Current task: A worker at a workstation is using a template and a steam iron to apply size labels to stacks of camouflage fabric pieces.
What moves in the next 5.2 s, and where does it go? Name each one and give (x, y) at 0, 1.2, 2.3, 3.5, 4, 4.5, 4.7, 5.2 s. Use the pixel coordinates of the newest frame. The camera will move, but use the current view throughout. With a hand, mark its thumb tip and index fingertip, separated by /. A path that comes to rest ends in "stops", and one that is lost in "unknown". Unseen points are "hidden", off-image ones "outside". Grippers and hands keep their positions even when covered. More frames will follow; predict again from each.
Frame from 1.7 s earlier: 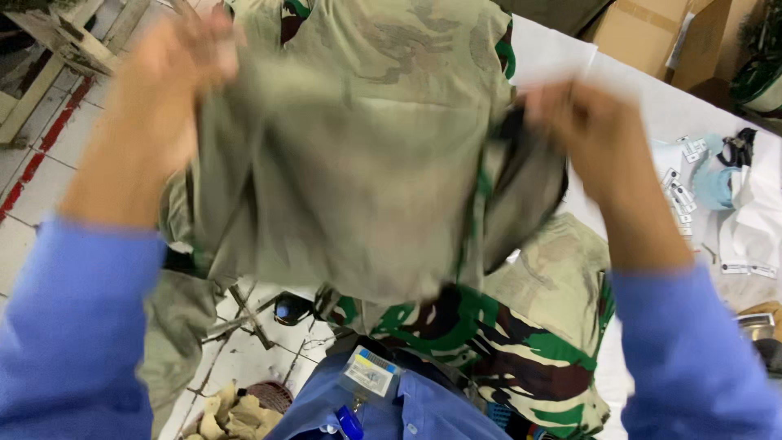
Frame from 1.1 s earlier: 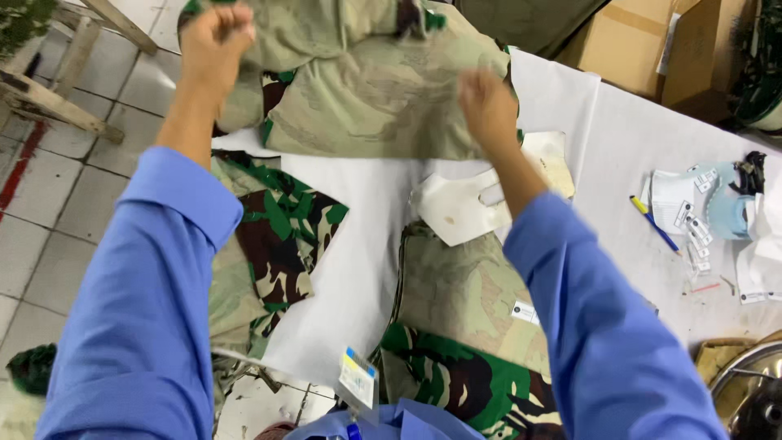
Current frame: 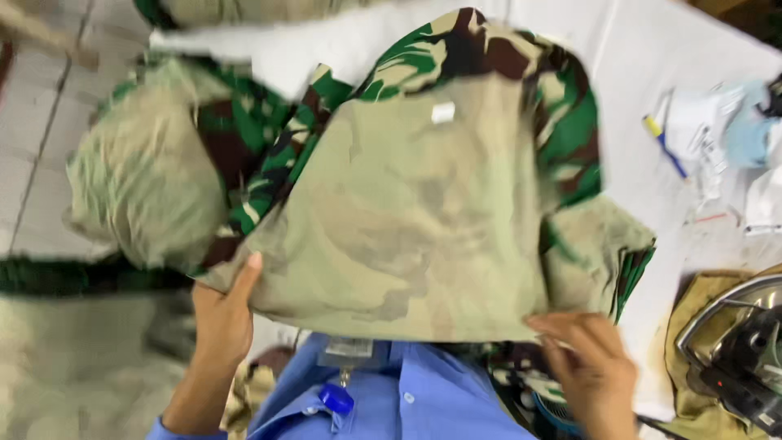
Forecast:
camouflage fabric piece with small white sticker: (409, 208) (410, 244) (411, 236) (419, 204) (422, 203) (421, 204) (417, 208) (399, 178)
left hand: (257, 261)/(248, 239) (317, 187)/(306, 189) (288, 198)/(284, 193) (446, 199)/(444, 148) (445, 197)/(444, 148) (323, 206)/(271, 177) (321, 230)/(301, 230) (177, 217)/(182, 205)
right hand: (544, 338)/(532, 331) (507, 194)/(521, 184) (540, 238)/(545, 209) (451, 141)/(459, 137) (445, 144)/(457, 138) (546, 212)/(569, 203) (527, 222)/(535, 219) (611, 219)/(620, 198)

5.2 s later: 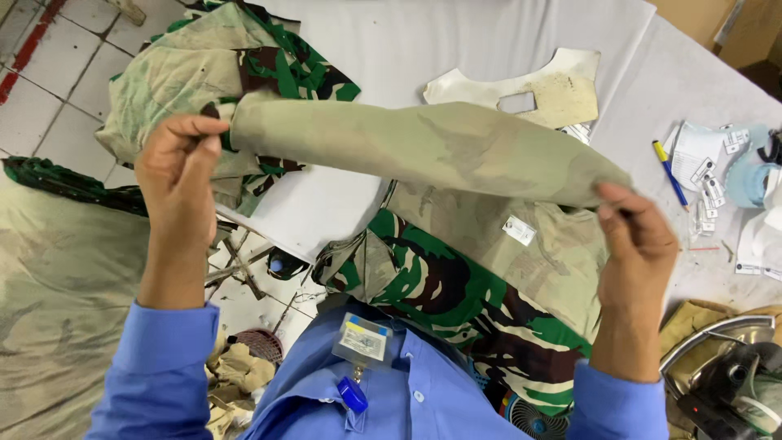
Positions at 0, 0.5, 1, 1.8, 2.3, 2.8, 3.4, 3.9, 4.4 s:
camouflage fabric piece with small white sticker: (415, 147) (401, 184) (268, 105) (259, 104) stops
camouflage shirt panel: hidden (483, 300) (487, 293) (484, 304) (500, 283) (509, 256) (535, 250) (479, 299) hidden
left hand: (213, 145)/(220, 134) (396, 258)/(382, 210) (245, 160)/(246, 134) (414, 246)/(408, 249) (432, 145)/(424, 156) (437, 137)/(428, 144) (441, 164)/(437, 166) (393, 245)/(390, 224) (429, 249)/(424, 249)
right hand: (601, 215)/(610, 196) (459, 239)/(457, 232) (427, 282)/(420, 273) (587, 347)/(587, 349) (654, 303)/(657, 305) (644, 270)/(646, 274) (681, 284)/(681, 297) (563, 395)/(564, 399) (612, 338)/(602, 343)

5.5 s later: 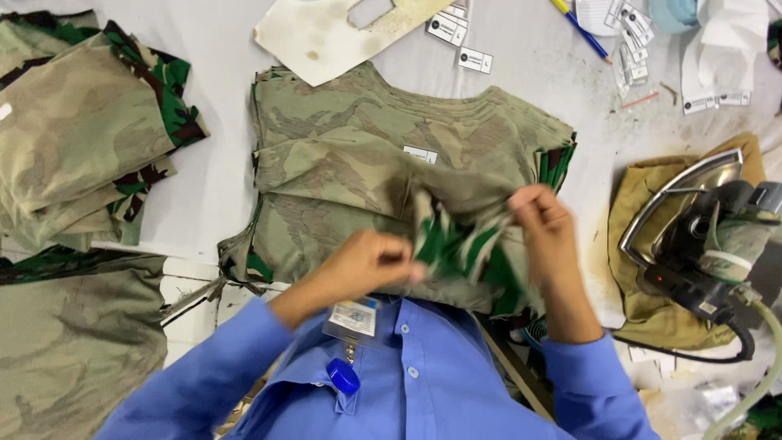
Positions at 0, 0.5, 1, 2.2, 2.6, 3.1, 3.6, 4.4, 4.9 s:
camouflage shirt panel with folded edge: (391, 220) (392, 215) (392, 226) (437, 221) (404, 191) (404, 167) (412, 170) stops
left hand: (421, 280)/(406, 284) (411, 207)/(425, 157) (343, 241)/(335, 188) (372, 222)/(356, 217) (297, 164)/(291, 162) (336, 139)/(323, 122) (396, 189)/(375, 105) (437, 195)/(437, 130) (402, 204)/(377, 119)
right hand: (515, 202)/(512, 206) (504, 232)/(493, 234) (529, 241)/(514, 240) (563, 191)/(563, 177) (566, 171)/(558, 163) (479, 190)/(478, 170) (515, 153)/(523, 117) (463, 181)/(449, 173) (489, 141)/(490, 115)

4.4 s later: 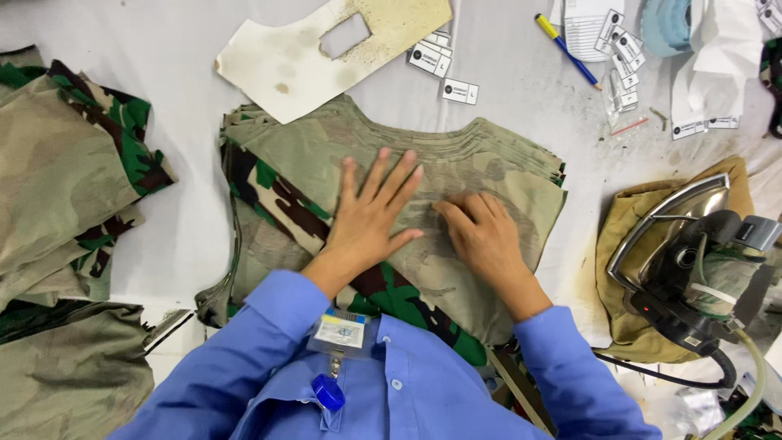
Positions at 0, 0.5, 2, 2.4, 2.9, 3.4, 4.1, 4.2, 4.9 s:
white neckline template with cutout: (336, 43) (336, 43) (401, 195) (400, 198) (397, 192) stops
steam iron: (690, 263) (690, 263) (690, 263) (690, 263) (690, 263) (690, 263) (690, 263) (690, 263) (680, 245)
white size label: (459, 90) (459, 90) (459, 90) (459, 90) (465, 87) (465, 195) (401, 193) stops
left hand: (425, 237)/(424, 174) (389, 248)/(359, 164) (308, 151)/(295, 151) (390, 220)/(381, 179) (389, 214)/(381, 173) (393, 218)/(388, 176) (393, 219)/(382, 175) (393, 220)/(382, 175) (387, 231)/(385, 187)
right hand: (452, 219)/(437, 211) (478, 183)/(479, 157) (481, 225)/(487, 237) (492, 219)/(507, 233) (473, 99)/(489, 89) (475, 203)/(477, 206) (419, 207)/(421, 190) (422, 219)/(417, 199) (680, 225)/(700, 240)

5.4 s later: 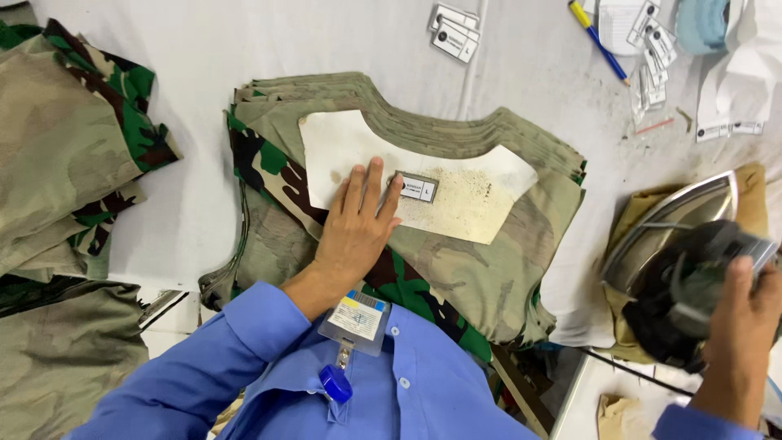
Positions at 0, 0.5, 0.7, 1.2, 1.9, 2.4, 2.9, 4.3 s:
camouflage shirt panel: hidden hidden hidden hidden hidden (397, 270) (407, 228) (409, 233)
white neckline template with cutout: (417, 180) (407, 173) (407, 171) (417, 179) (435, 39) (429, 6) stops
steam iron: (687, 269) (504, 228) (490, 229) (649, 288) (686, 265) stops
left hand: (398, 225)/(402, 179) (399, 222)/(401, 180) (391, 212)/(392, 177) (323, 132)/(312, 122) (245, 119)/(215, 110) (303, 205)/(305, 204) (323, 121)/(315, 104) (384, 218)/(374, 146)
right hand: (740, 269)/(738, 266) (477, 266)/(504, 234) (458, 261)/(486, 229) (693, 252)/(685, 248) (472, 269)/(473, 270) (520, 284)/(523, 284) (552, 207)/(569, 200) (516, 207)/(512, 182)

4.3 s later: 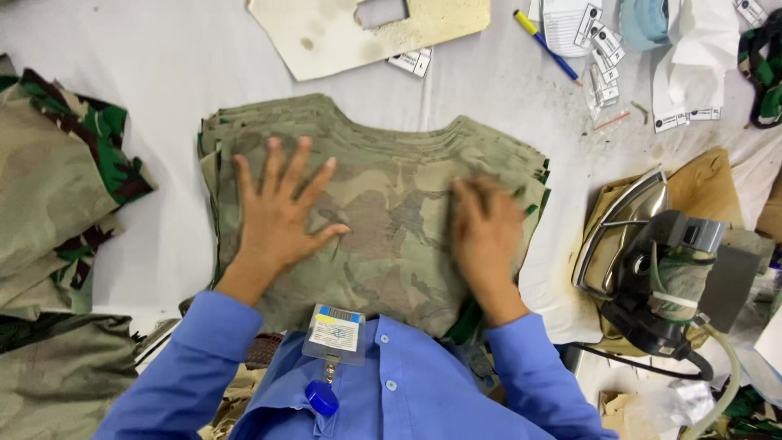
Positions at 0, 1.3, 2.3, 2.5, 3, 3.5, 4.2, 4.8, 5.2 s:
white neckline template with cutout: (370, 24) (388, 189) (385, 177) (382, 173) (376, 174) (381, 177) (381, 182) stops
white size label: hidden (406, 53) (412, 43) (399, 46) (402, 46) (431, 65) (405, 89) (402, 97) (409, 159)
left hand: (349, 230)/(332, 162) (292, 168)/(278, 148) (374, 211)/(364, 168) (374, 206)/(363, 164) (370, 205)/(360, 163) (372, 207)/(362, 165) (373, 209)/(364, 168) (372, 213)/(362, 174) (369, 212)/(359, 173)
right hand: (479, 210)/(470, 186) (480, 203)/(489, 221) (432, 53)/(431, 46) (412, 60)/(423, 42) (413, 61)/(423, 57) (447, 74)/(446, 75) (435, 143)/(426, 136) (415, 100)/(425, 90) (427, 164)/(430, 167)

